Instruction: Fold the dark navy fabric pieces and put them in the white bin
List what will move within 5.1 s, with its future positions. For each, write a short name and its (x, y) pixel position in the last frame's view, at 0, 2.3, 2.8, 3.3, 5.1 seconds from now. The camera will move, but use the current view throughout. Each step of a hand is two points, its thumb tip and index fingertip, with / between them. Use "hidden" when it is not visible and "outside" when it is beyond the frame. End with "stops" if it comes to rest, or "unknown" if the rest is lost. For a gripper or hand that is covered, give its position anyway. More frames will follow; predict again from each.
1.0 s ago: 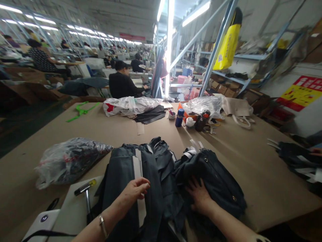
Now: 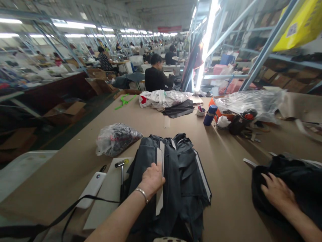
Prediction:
dark navy zippered fabric piece: (292, 185) outside stops
stack of dark navy fabric pieces: (289, 195) outside stops
dark navy zippered fabric piece: (153, 185) (145, 221) (229, 196) (233, 207) (221, 217)
dark navy zippered fabric piece: hidden hidden (150, 188) (152, 186) outside
right hand: (254, 182)/(253, 175) (174, 169)/(175, 171) (230, 178)/(232, 182) (256, 200)/(255, 199) (148, 222)/(151, 231)

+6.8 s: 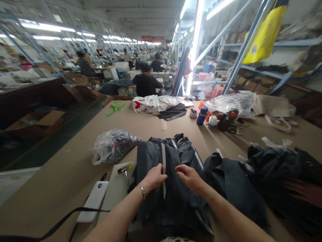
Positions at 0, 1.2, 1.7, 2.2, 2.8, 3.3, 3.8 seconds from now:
dark navy zippered fabric piece: (158, 182) (165, 185) (168, 187) (178, 196) (230, 188) (233, 187) (233, 187)
dark navy zippered fabric piece: hidden hidden hidden hidden (156, 179) (152, 183) (149, 180)
right hand: (178, 171)/(176, 168) (178, 169)/(169, 174) (183, 188)/(182, 190) (209, 159)/(211, 165) (219, 174)/(217, 170) (162, 167)/(161, 163) (158, 162)/(161, 155)

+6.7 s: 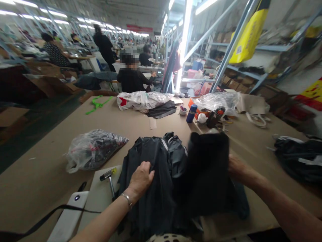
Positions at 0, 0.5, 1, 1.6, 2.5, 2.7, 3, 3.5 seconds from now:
dark navy zippered fabric piece: (206, 175) (216, 165) (224, 184) (210, 178) stops
dark navy zippered fabric piece: hidden (142, 179) (129, 187) (133, 186) (121, 185) (123, 183) (127, 174) (139, 174)
left hand: (152, 172)/(151, 169) (134, 171)/(129, 177) (140, 181)/(140, 180) (132, 187)/(126, 181) (119, 186)/(121, 181) (115, 177)/(119, 169) (125, 175)/(133, 160) (137, 173)/(140, 162)
right hand: (221, 158)/(220, 166) (230, 149)/(226, 157) (243, 167)/(243, 169) (144, 196)/(138, 195) unknown

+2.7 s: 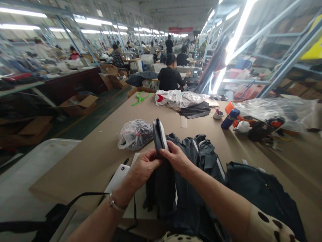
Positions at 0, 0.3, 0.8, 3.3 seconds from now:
dark navy zippered fabric piece: (164, 168) (167, 162) (177, 165) (272, 220)
left hand: (163, 161)/(165, 155) (169, 162)/(176, 151) (179, 164)/(181, 155) (148, 183)/(146, 185)
right hand: (163, 149)/(161, 144) (172, 159)/(166, 143) (179, 159)/(175, 160) unknown

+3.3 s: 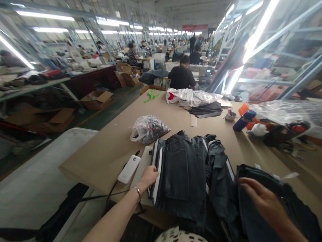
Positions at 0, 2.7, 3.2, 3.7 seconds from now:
dark navy zippered fabric piece: (174, 175) (262, 203) (266, 197) hidden
left hand: (157, 173)/(156, 175) (206, 148)/(207, 149) (182, 145)/(181, 143) (158, 164)/(154, 161)

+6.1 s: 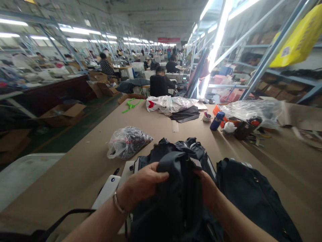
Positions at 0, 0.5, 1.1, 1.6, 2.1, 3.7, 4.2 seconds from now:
dark navy zippered fabric piece: (174, 195) (180, 188) (165, 199) (210, 194) (241, 190) (251, 200) (251, 200)
dark navy zippered fabric piece: hidden hidden hidden (158, 187) (161, 187) (161, 201) (178, 211)
left hand: (169, 186)/(177, 180) (159, 175)/(159, 178) (172, 150)/(172, 156) (138, 163)/(139, 163) (138, 181)/(135, 184) (156, 170)/(155, 170) (169, 158)/(169, 160)
right hand: (194, 166)/(184, 172) (197, 204)/(206, 202) (180, 167)/(181, 164) unknown

